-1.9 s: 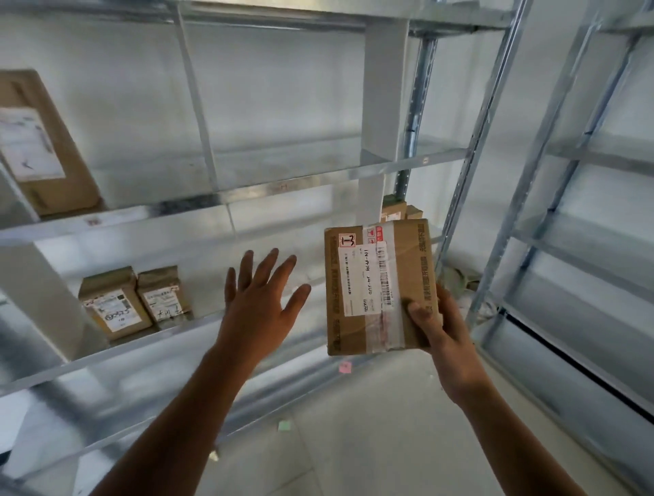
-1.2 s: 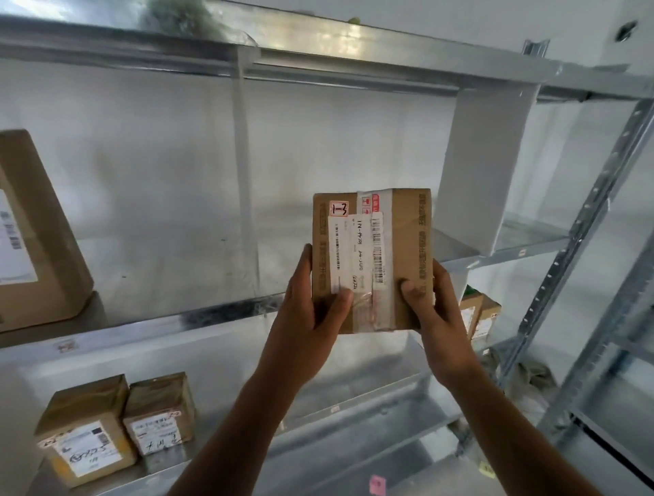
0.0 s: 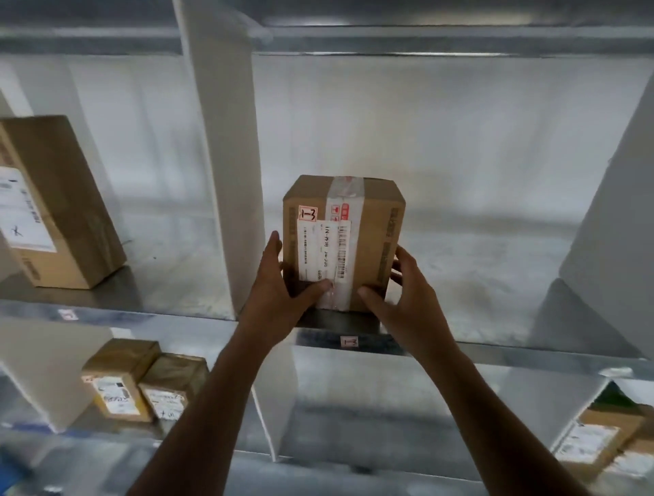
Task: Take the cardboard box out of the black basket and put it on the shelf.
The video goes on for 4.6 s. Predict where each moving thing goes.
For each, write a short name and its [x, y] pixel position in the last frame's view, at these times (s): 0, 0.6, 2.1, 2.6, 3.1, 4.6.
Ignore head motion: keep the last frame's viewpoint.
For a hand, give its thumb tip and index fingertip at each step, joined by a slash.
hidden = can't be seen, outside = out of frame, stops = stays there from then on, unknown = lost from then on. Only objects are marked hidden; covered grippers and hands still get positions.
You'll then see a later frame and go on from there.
cardboard box with white and red tape, marked 1-3: [342, 243] [347, 266] stops
left hand: [331, 284]/[293, 233] outside unknown
right hand: [355, 287]/[386, 246] outside unknown

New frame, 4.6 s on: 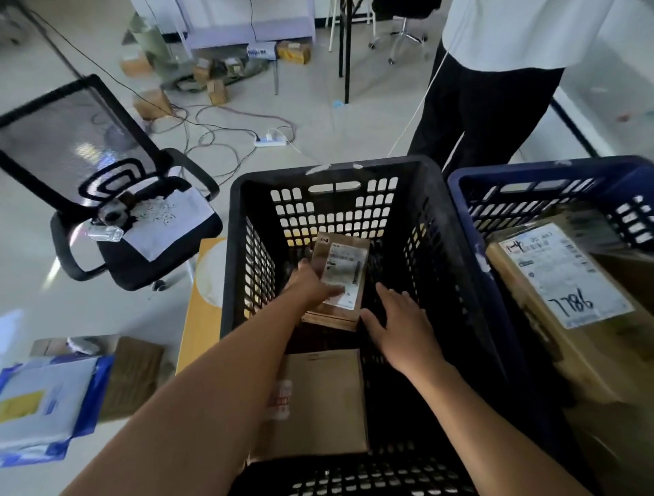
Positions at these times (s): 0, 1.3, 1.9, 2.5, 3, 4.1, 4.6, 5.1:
small cardboard box marked 1-2: [337, 279] [329, 417] outside hidden hidden hidden hidden hidden
left hand: [341, 292]/[312, 269] [320, 441]/[290, 315] outside unknown
right hand: [364, 307]/[381, 280] outside/[423, 387] outside unknown

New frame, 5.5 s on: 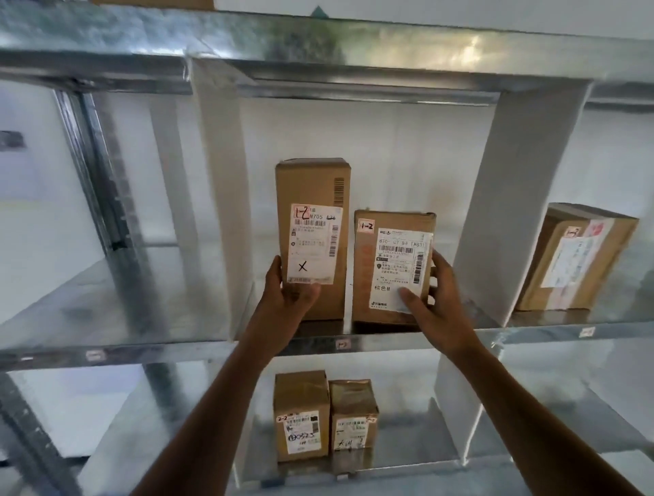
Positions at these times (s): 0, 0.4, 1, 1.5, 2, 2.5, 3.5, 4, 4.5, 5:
left hand: [320, 285]/[298, 253] [332, 290]/[309, 256] outside unknown
right hand: [398, 288]/[420, 251] [394, 294]/[415, 257] outside unknown

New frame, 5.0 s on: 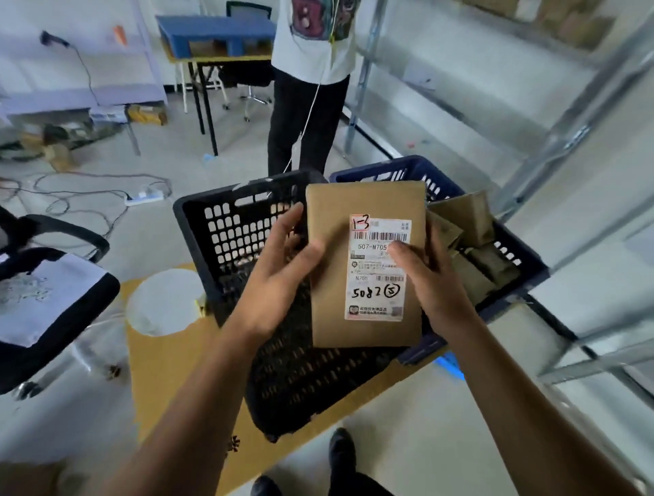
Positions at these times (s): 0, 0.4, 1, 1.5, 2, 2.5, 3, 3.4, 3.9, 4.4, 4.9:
large cardboard box marked 1-3 and 5082: [366, 264] [515, 305] outside outside outside hidden hidden hidden hidden hidden hidden
left hand: [323, 244]/[307, 209] [487, 310]/[456, 228] outside outside outside outside outside unknown
right hand: [390, 244]/[403, 211] [545, 312]/[580, 263] outside outside outside unknown

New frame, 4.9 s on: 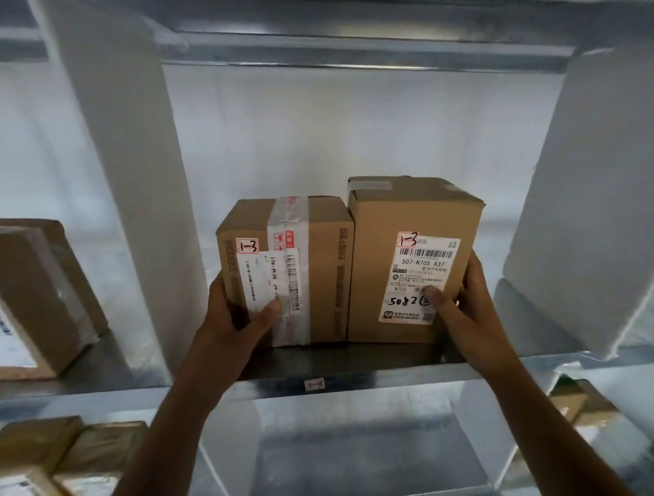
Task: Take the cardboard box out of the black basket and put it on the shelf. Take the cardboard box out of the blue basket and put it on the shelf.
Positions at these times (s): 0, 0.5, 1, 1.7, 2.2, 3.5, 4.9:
large cardboard box marked 1-3 and 5082: [411, 262] [398, 258] [398, 275] stops
left hand: [277, 305]/[247, 273] [286, 309]/[248, 275] outside/[201, 479] unknown
right hand: [428, 285]/[446, 247] [431, 287]/[453, 240] outside/[345, 427] unknown

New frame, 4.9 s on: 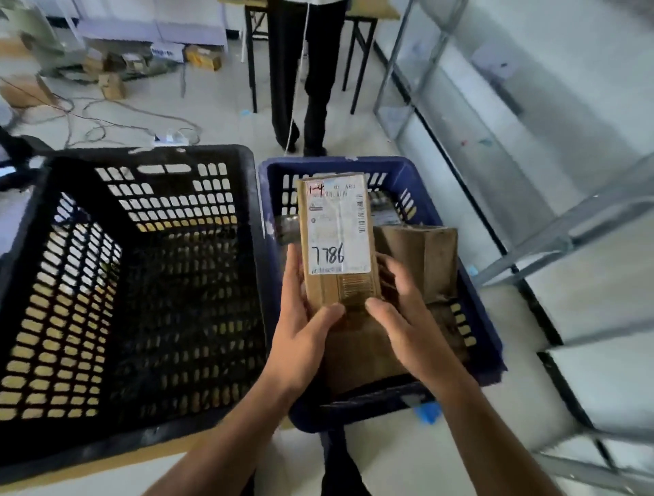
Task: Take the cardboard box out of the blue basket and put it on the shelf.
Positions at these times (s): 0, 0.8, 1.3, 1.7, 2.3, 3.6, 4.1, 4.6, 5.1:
narrow cardboard box marked 1-4 and 7786: [338, 243] outside hidden hidden hidden hidden hidden hidden hidden
left hand: [338, 310]/[298, 248] outside unknown
right hand: [365, 301]/[365, 259] outside unknown

